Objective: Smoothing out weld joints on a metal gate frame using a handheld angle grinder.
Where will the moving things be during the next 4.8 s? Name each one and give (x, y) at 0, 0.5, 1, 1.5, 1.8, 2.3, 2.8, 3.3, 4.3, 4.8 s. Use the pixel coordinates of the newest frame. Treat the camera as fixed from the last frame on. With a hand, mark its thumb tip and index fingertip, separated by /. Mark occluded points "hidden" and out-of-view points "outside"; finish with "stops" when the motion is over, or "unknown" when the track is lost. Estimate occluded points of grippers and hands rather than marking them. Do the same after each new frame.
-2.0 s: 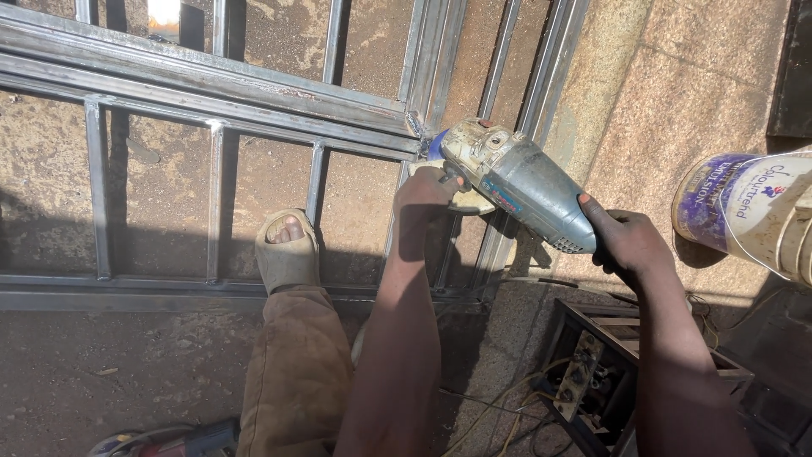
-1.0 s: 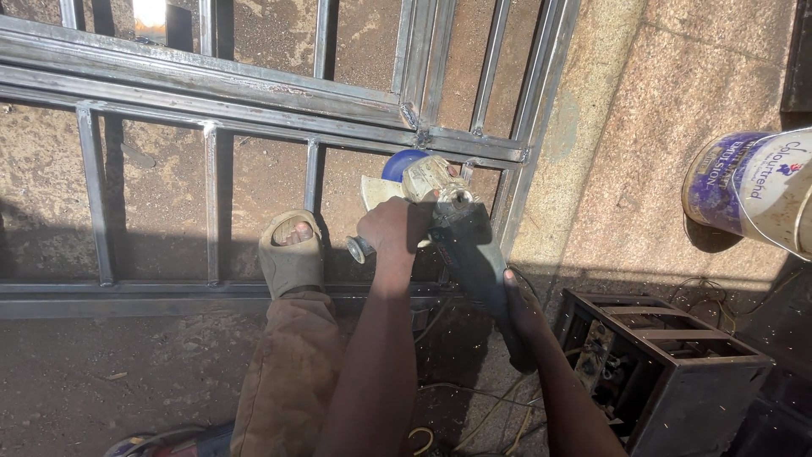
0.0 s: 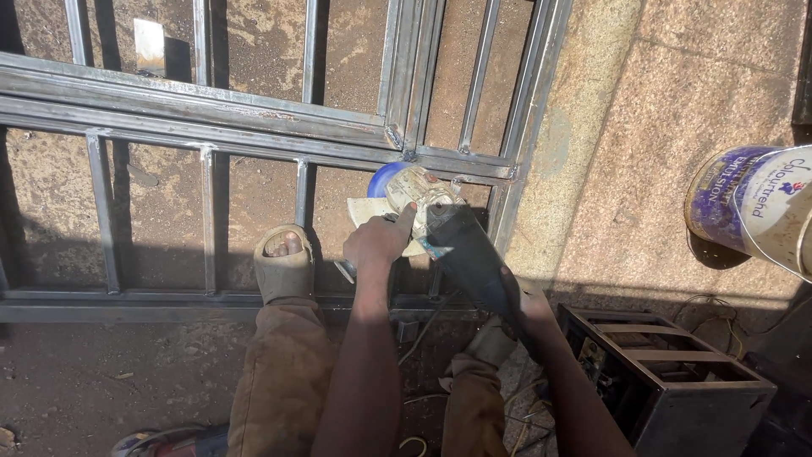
large blue-grey angle grinder: (450, 234) (511, 274) (521, 250) (519, 252) (517, 253) (511, 254) (509, 254) (497, 257) (483, 251) (473, 226)
left hand: (418, 208)/(390, 239) (493, 262)/(448, 275) (496, 242)/(479, 258) (489, 245)/(476, 257) (474, 251)/(459, 258) (492, 241)/(466, 257) (494, 236)/(450, 253) (493, 231)/(448, 244) (458, 243)/(424, 264) (440, 220)/(417, 242)
right hand: (504, 269)/(489, 288) (560, 301)/(550, 323) (562, 278)/(560, 301) (556, 276)/(557, 299) (553, 277)/(552, 304) (544, 284)/(547, 297) (544, 281)/(539, 297) (537, 291)/(527, 307) (536, 271)/(534, 300) (517, 244)/(519, 256)

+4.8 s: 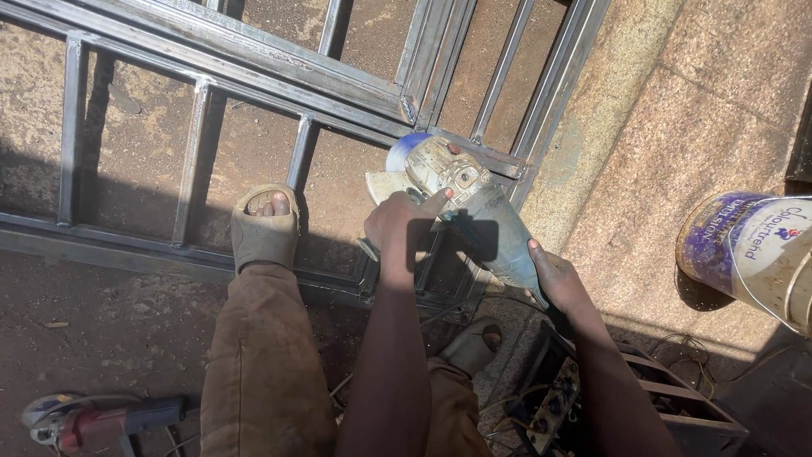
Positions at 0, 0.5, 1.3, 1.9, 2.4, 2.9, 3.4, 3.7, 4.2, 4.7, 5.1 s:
large blue-grey angle grinder: (481, 211) (483, 212) (563, 265) (573, 254) (580, 250) (566, 252) (560, 247) (564, 245) (580, 250) (621, 238) (596, 242)
left hand: (451, 194)/(420, 219) (461, 189)/(417, 207) (557, 242)/(512, 252) (566, 231)/(532, 240) (578, 227)/(534, 243) (561, 226)/(510, 235) (563, 221)/(508, 234) (565, 222)/(514, 233) (579, 224)/(533, 243) (588, 219)/(564, 249) (570, 230)/(538, 245)
right hand: (525, 238)/(521, 255) (522, 245)/(518, 264) (595, 313)/(589, 323) (607, 303)/(603, 336) (616, 297)/(607, 333) (590, 297)/(573, 326) (588, 298)/(569, 318) (590, 289)/(572, 305) (612, 296)/(601, 316) (682, 273)/(683, 288) (645, 279)/(637, 286)

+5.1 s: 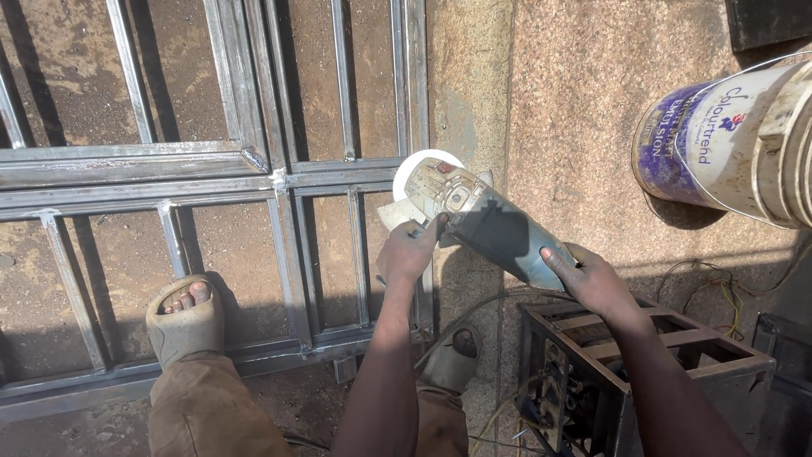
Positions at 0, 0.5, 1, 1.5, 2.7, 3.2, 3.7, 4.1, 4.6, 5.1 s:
large blue-grey angle grinder: (483, 221) (482, 223) (484, 201) (443, 250) (467, 346) (383, 454) (244, 448) outside outside outside
left hand: (447, 219)/(429, 245) (447, 219)/(435, 247) (441, 202)/(432, 242) (425, 226)/(377, 241) (436, 334)/(393, 353) outside outside outside outside (175, 454)/outside
right hand: (539, 246)/(554, 249) (543, 250)/(558, 263) (556, 222)/(570, 243) (485, 293)/(481, 297) unknown

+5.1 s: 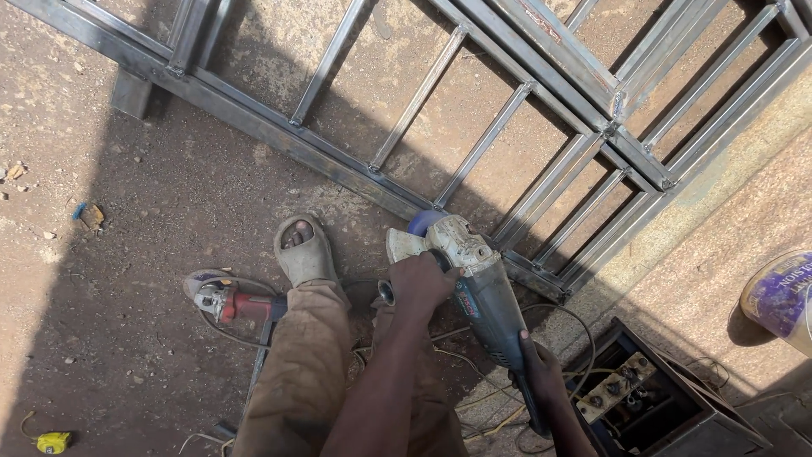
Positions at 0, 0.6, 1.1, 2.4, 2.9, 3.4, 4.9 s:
large blue-grey angle grinder: (483, 287) (486, 269) (473, 274) (477, 284) (479, 265) (497, 271) (484, 264)
left hand: (462, 270)/(430, 275) (466, 249)/(442, 258) (453, 256)/(427, 257) (457, 264)/(430, 263) (478, 253)/(456, 263) (474, 246)/(454, 265) (473, 249)/(449, 254)
right hand: (523, 332)/(512, 366) (531, 314)/(515, 354) (511, 324)/(493, 361) (509, 334)/(491, 364) (516, 300)/(496, 341) (544, 306)/(530, 353) (531, 298)/(518, 351)

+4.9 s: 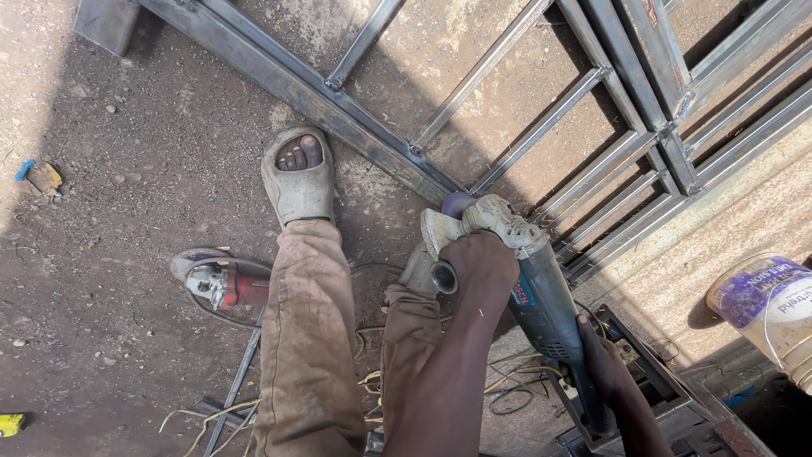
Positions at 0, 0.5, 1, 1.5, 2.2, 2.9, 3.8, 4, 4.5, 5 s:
large blue-grey angle grinder: (532, 273) (487, 233) (471, 238) (464, 221) (476, 241) (479, 234) (418, 182) (404, 162) (393, 168) (406, 200)
left hand: (520, 255)/(490, 256) (470, 230)/(439, 231) (433, 216)/(400, 217) (429, 204)/(396, 204) (449, 220)/(418, 220) (425, 217)/(393, 219) (361, 149)/(331, 161) (343, 128)/(312, 142) (338, 147)/(291, 143) (371, 172)/(323, 174)
right hand: (582, 315)/(563, 367) (538, 271)/(516, 315) (522, 282)/(503, 328) (516, 268)/(489, 322) (522, 292)/(501, 335) (529, 284)/(507, 336) (483, 220)/(459, 277) (471, 206)/(451, 267) (458, 224)/(446, 253) (462, 255)/(444, 302)

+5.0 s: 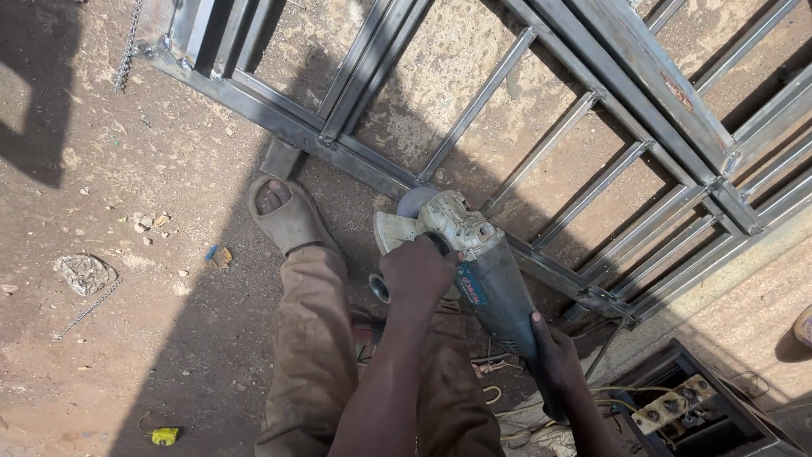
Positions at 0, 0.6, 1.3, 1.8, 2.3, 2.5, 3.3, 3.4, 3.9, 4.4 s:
large blue-grey angle grinder: (488, 272) (473, 260) (466, 265) (383, 232) (361, 226) (361, 238) (378, 237) (384, 235) (362, 232) (362, 231)
left hand: (462, 253)/(425, 254) (447, 241)/(414, 242) (436, 249)/(405, 251) (344, 215)/(315, 238) (308, 217)/(302, 235) (320, 219)/(303, 244) (335, 216)/(320, 231) (339, 215)/(325, 229) (309, 220)/(304, 232) (317, 214)/(309, 232)
right hand: (535, 314)/(522, 350) (520, 300)/(508, 343) (512, 310)/(506, 352) (431, 277)/(435, 268) (403, 270)/(426, 263) (399, 282)/(418, 282) (415, 284)/(432, 285) (420, 282)/(449, 280) (405, 276)/(431, 270) (403, 274)/(414, 297)

